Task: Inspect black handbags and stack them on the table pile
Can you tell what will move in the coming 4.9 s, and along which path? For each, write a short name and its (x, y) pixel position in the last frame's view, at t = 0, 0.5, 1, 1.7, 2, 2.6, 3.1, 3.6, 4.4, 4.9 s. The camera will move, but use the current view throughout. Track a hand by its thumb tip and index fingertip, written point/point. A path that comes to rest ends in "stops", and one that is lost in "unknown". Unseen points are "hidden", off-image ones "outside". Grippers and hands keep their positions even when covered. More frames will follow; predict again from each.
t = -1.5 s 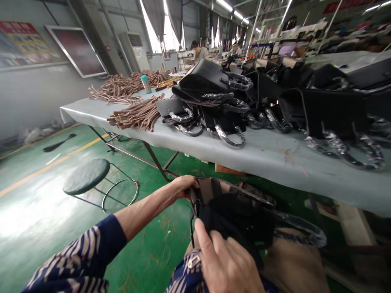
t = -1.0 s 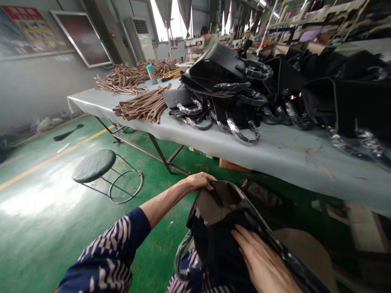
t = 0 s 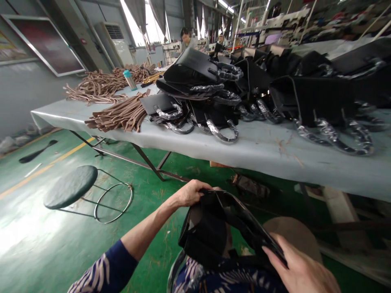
black handbag: (226, 236) (232, 236) (239, 237) (242, 238) (238, 234) (236, 237) (237, 233) (239, 237) (237, 240) (240, 242)
left hand: (207, 195)/(217, 194) (194, 190)/(200, 183) (232, 219)/(226, 214) (225, 217)/(221, 221) (211, 205)/(213, 207) (223, 206)/(222, 212) (226, 198)/(222, 200) (217, 196)/(215, 199) (216, 197)/(213, 199) (215, 198)/(213, 202)
right hand: (273, 246)/(269, 237) (263, 230)/(263, 226) unknown

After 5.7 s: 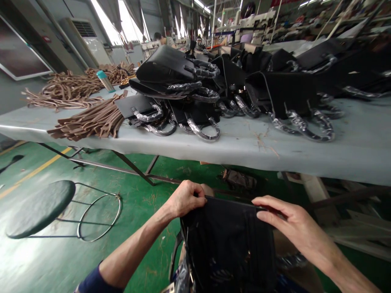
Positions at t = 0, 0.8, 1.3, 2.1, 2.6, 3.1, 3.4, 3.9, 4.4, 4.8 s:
black handbag: (229, 244) (230, 248) (230, 249) (232, 250) (230, 250) (231, 251) (232, 251) (232, 251) (232, 253) (233, 255)
left hand: (204, 201)/(203, 206) (207, 203)/(205, 208) (206, 203)/(205, 208) (207, 205)/(205, 211) (207, 206)/(205, 211) (208, 205)/(206, 211) (209, 206)/(207, 212) (209, 207)/(208, 213) (209, 205)/(208, 211) (207, 204)/(207, 210)
right hand: (256, 213)/(251, 203) (267, 217)/(264, 218) (269, 209)/(267, 219) (261, 217)/(272, 225) (268, 216)/(273, 222) (269, 216)/(278, 228) (272, 217)/(285, 229) (281, 219)/(279, 227) (281, 218)/(275, 228) (273, 219)/(283, 230)

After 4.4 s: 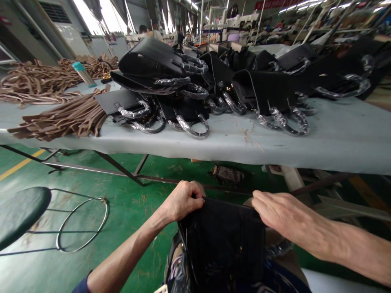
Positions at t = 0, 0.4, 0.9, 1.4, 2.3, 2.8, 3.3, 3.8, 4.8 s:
black handbag: (223, 246) (224, 248) (223, 248) (223, 246) (226, 248) (224, 246) (225, 229) (228, 217) (231, 218)
right hand: (266, 208)/(261, 217) (259, 209)/(267, 218) (262, 209)/(255, 208) (260, 208)/(260, 217) (250, 204)/(252, 215) (267, 197)/(266, 211) (279, 165)/(282, 180) (281, 142)/(279, 163) (307, 160)/(296, 169)

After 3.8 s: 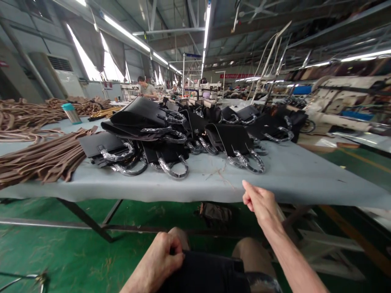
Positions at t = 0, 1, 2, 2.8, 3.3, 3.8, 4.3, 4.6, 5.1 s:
black handbag: (208, 275) (212, 276) outside outside (196, 288) outside outside outside outside
left hand: (179, 256)/(178, 263) (179, 257)/(178, 263) (179, 260)/(178, 269) outside/(185, 251) outside/(153, 239) outside outside/(165, 249) (170, 265)/(173, 245) (169, 268)/(170, 272)
right hand: (244, 182)/(247, 201) (263, 199)/(261, 206) (219, 267)/(216, 266) (197, 254)/(196, 258) (204, 248)/(206, 247) (210, 238)/(213, 242) (192, 258)/(197, 264) (194, 263)/(199, 269) (198, 257)/(201, 259)

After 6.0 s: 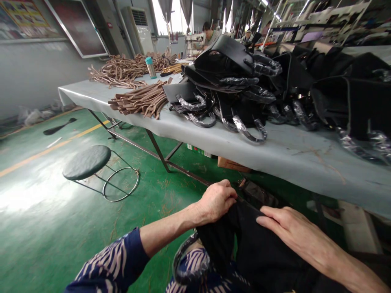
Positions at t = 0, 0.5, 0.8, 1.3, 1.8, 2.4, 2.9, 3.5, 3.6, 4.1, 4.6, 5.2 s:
black handbag: (246, 247) (252, 252) (255, 253) (257, 250) (261, 251) (259, 249) (258, 249) (253, 242) (250, 241) (237, 234) (242, 236) (243, 237)
left hand: (235, 201)/(237, 203) (238, 204)/(237, 204) (240, 206)/(239, 207) (234, 201)/(236, 205) (237, 199)/(238, 202) (237, 199)/(237, 201) (237, 198)/(238, 202) (234, 218)/(234, 188) (223, 208)/(234, 192) (214, 197)/(233, 194) (227, 195)/(232, 194) (229, 195)/(237, 194)
right hand: (260, 218)/(261, 221) (264, 218)/(264, 220) (266, 217)/(272, 230) (261, 206)/(266, 219) (253, 205)/(250, 197) (251, 201)/(247, 199) (245, 200)/(240, 194) (241, 198)/(240, 200) (240, 197)/(240, 200) (241, 196)/(239, 200) (241, 197)/(235, 194) (235, 194)/(227, 190)

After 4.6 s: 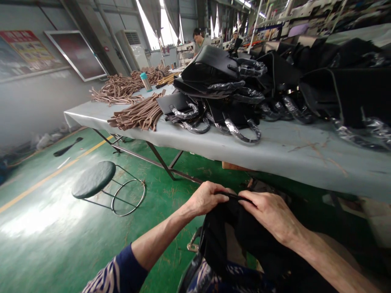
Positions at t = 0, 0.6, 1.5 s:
right hand: (243, 200)/(237, 198) (236, 198)/(228, 195) (238, 198)/(235, 201)

